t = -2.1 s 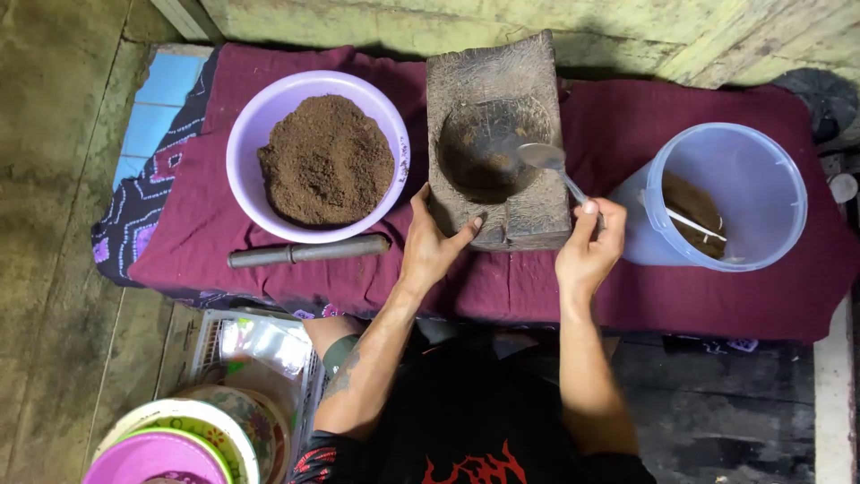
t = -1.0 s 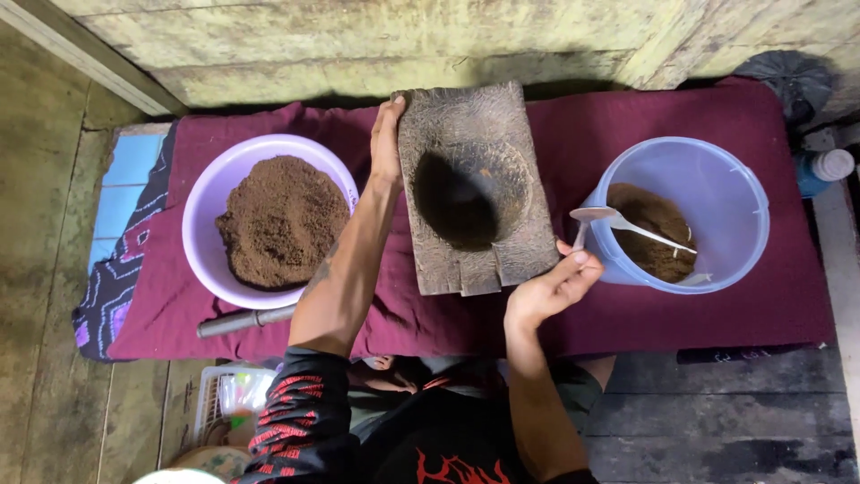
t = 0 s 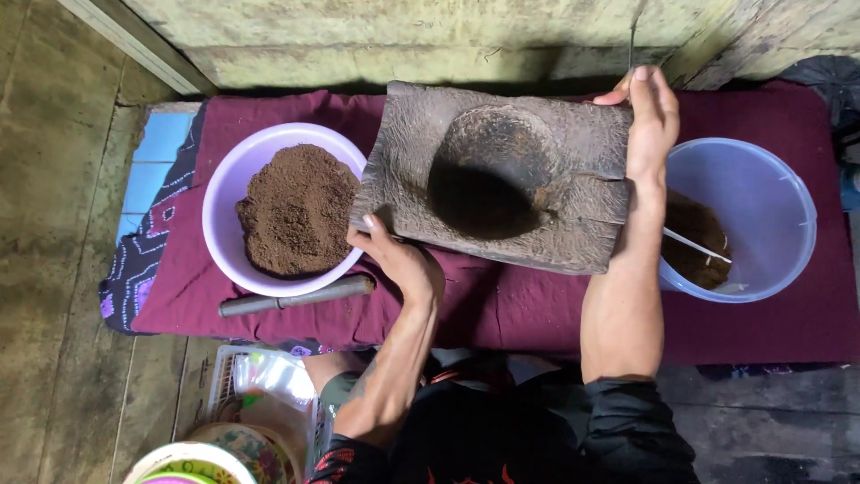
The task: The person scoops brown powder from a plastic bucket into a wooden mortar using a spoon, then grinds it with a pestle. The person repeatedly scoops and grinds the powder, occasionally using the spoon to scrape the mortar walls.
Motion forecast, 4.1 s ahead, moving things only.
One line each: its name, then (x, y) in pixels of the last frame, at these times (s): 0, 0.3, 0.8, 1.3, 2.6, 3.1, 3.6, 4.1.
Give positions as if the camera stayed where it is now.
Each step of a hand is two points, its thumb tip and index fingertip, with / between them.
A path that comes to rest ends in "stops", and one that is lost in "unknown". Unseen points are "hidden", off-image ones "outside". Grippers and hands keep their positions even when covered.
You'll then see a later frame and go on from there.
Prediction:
wooden mortar block: (490, 176) (484, 186) (476, 190) (483, 190) stops
metal spoon: (632, 51) (601, 49) (581, 57) (598, 69) (523, 171) (521, 176) (527, 195) (522, 203)
dark pestle: (297, 297) (297, 297) (297, 297) (297, 297) (297, 297) (300, 302) (301, 338) (356, 273)
left hand: (369, 222)/(371, 211) (373, 256)/(367, 248) (389, 247)/(359, 245) (402, 252)/(373, 237) (243, 343)/(221, 322) (279, 319)/(263, 300) (258, 363)/(248, 340) (289, 297)/(268, 273)
right hand: (645, 73)/(622, 86) (616, 75)/(592, 87) (577, 84)/(556, 114) (622, 86)/(607, 102) (570, 186)/(577, 193) (565, 185)/(570, 192) (551, 187)/(562, 186) (555, 211)/(568, 200)

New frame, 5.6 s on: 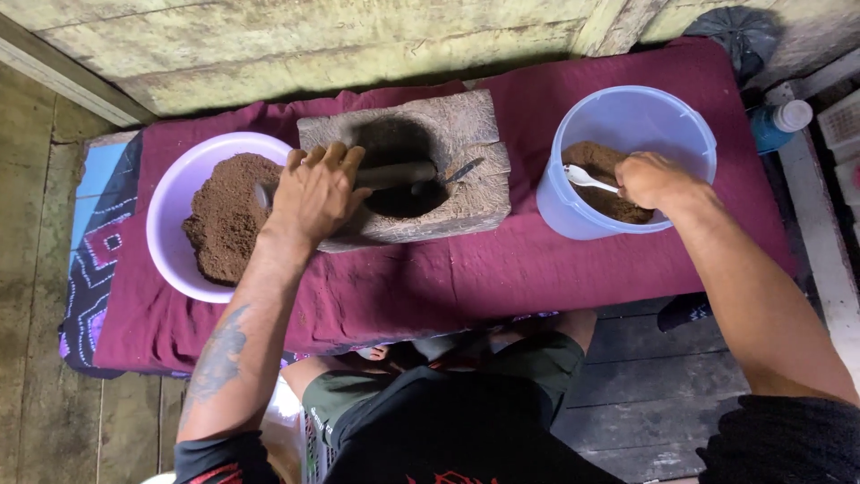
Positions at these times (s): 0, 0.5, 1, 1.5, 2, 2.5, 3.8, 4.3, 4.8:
translucent blue plastic bucket: (629, 163) (629, 163) (629, 158) (633, 180) (631, 184) (627, 206) (463, 335) (408, 343) (407, 345)
white plastic spoon: (598, 183) (622, 146) (638, 174) (635, 182) (625, 177) (598, 222) (510, 301) (453, 188) (440, 177)
left hand: (366, 188)/(353, 157) (388, 193)/(380, 152) (596, 186)/(565, 189) (604, 230)/(579, 214) (577, 242)/(563, 221) (579, 263)/(557, 251) (399, 356)/(402, 331) (340, 359)/(337, 347) (339, 355)/(333, 347)
right hand: (623, 197)/(623, 192) (656, 176)/(651, 160) (670, 168)/(666, 174) (654, 198)/(660, 207) (653, 192)/(656, 190) (611, 228)/(611, 229) (540, 309)/(539, 311) (476, 196)/(482, 201) (465, 185)/(474, 189)

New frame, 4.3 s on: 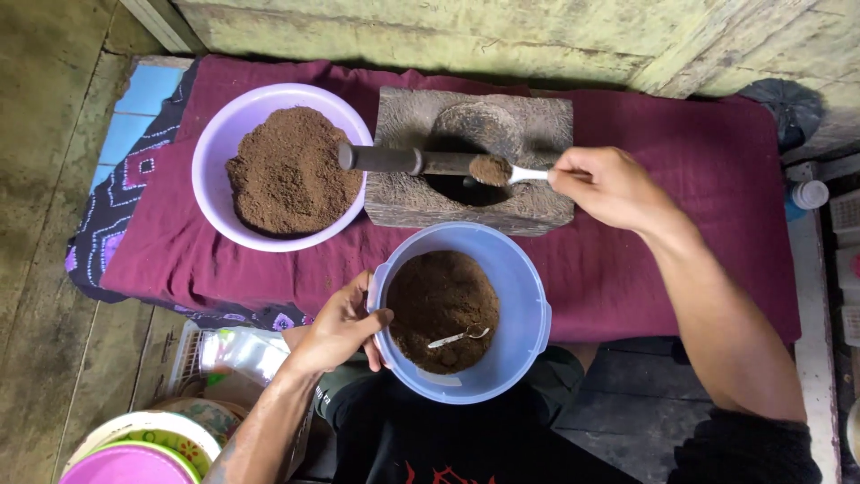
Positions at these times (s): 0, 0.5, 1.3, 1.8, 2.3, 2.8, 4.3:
translucent blue plastic bucket: (460, 312) (454, 315) (480, 310) (461, 292) (456, 303) (443, 305) (446, 309)
white plastic spoon: (524, 173) (510, 162) (451, 289) (461, 289) (504, 281) (512, 219) (458, 283)
left hand: (389, 315)/(386, 304) (385, 312)/(379, 304) (439, 310)/(425, 301) (408, 296)/(398, 288) (386, 301)/(381, 295) (372, 306)/(366, 299) (389, 315)/(382, 306)
right hand: (556, 183)/(558, 190) (542, 172)/(549, 178) (469, 291)/(472, 300) (491, 292)/(494, 296) (540, 283)/(549, 301) (547, 226)/(546, 235) (485, 288)/(496, 290)

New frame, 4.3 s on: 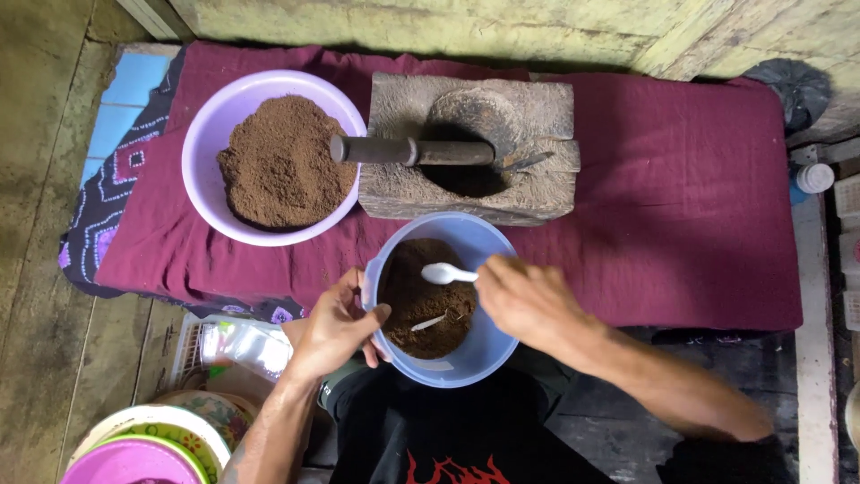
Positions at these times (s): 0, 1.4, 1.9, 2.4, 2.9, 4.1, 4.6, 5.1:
translucent blue plastic bucket: (445, 300) (452, 286) (441, 291) (440, 294) (481, 303) (742, 184) (724, 182) (724, 182)
white plastic spoon: (457, 274) (479, 268) (508, 176) (506, 170) (518, 318) hidden hidden hidden
left hand: (385, 310)/(378, 300) (387, 295)/(379, 289) (375, 305)/(367, 301) (375, 306)/(367, 302) (409, 311)/(406, 300) (370, 179)/(328, 148) (375, 149)/(369, 136) (391, 125)/(378, 119)
right hand: (486, 281)/(497, 282) (510, 272)/(510, 281) (540, 187)/(537, 196) (540, 185)/(546, 191) (569, 312)/(591, 296) (761, 248)/(758, 240) (784, 263)/(755, 274) (528, 139)/(559, 147)

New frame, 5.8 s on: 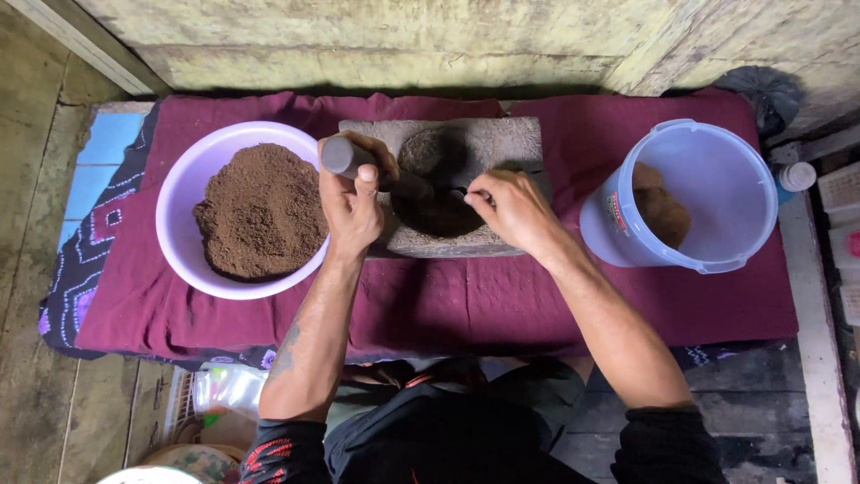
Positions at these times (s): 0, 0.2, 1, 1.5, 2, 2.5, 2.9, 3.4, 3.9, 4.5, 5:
metal spoon: (464, 192) (461, 190) (469, 167) (481, 185) (453, 213) (483, 176) (472, 172) (477, 197) (488, 211) (477, 175) (484, 169)
dark pestle: (379, 172) (378, 177) (371, 193) (353, 194) (360, 194) (359, 196) (376, 201) (359, 203) (385, 195) (361, 202) (381, 208)
left hand: (368, 168)/(373, 144) (369, 173)/(371, 149) (358, 162)/(355, 196) (331, 167)/(326, 198) (342, 166)/(342, 194) (344, 172)/(343, 200) (376, 176)/(370, 209) (350, 188)/(348, 219) (378, 166)/(375, 199) (348, 188)/(347, 216) (374, 186)/(374, 216)
right hand: (476, 197)/(473, 197) (473, 194)/(470, 195) (478, 177)/(474, 176) (505, 174)/(495, 176) (462, 214)/(461, 217) (496, 179)/(487, 175) (486, 174)/(483, 179) (510, 200)/(504, 189) (523, 212)/(514, 212) (500, 184)/(509, 195) (505, 180)/(515, 187)

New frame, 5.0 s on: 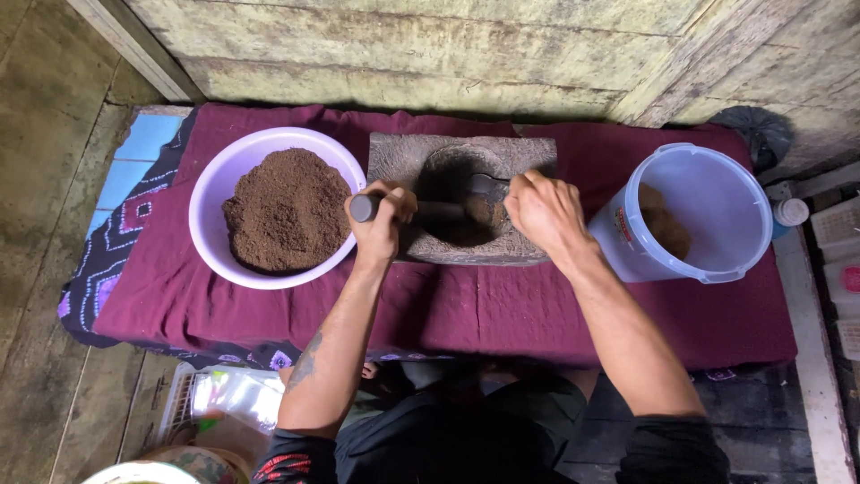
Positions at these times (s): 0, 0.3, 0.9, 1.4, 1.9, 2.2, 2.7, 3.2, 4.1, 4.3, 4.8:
wooden mortar block: (462, 198) (462, 198) (462, 198) (462, 198) (462, 198) (462, 198) (462, 198) (462, 198) (463, 193) (466, 217) (459, 256)
metal spoon: (499, 184) (482, 198) (502, 213) (496, 205) (486, 181) (509, 179) (478, 201) (504, 202) (508, 168) stops
dark pestle: (406, 210) (396, 212) (390, 203) (401, 194) (388, 206) (419, 194) (380, 205) (404, 196) (399, 186) stops
left hand: (402, 189)/(399, 216) (374, 194)/(374, 217) (391, 186)/(389, 208) (399, 173)/(398, 197) (391, 193)/(384, 217) (435, 177)/(430, 200) (376, 185)/(373, 218) (390, 162)/(394, 183) (375, 208)/(362, 162) (367, 246)/(363, 192) (368, 290)/(358, 240)
right hand: (516, 197)/(526, 203) (498, 194)/(502, 200) (525, 219)/(529, 224) (515, 220)/(509, 221) (507, 194)/(518, 205) (535, 205)/(545, 214) (491, 205)/(497, 215) (512, 204)/(523, 193) (545, 153)/(538, 144) (556, 176)/(545, 168) (550, 214)/(538, 204)

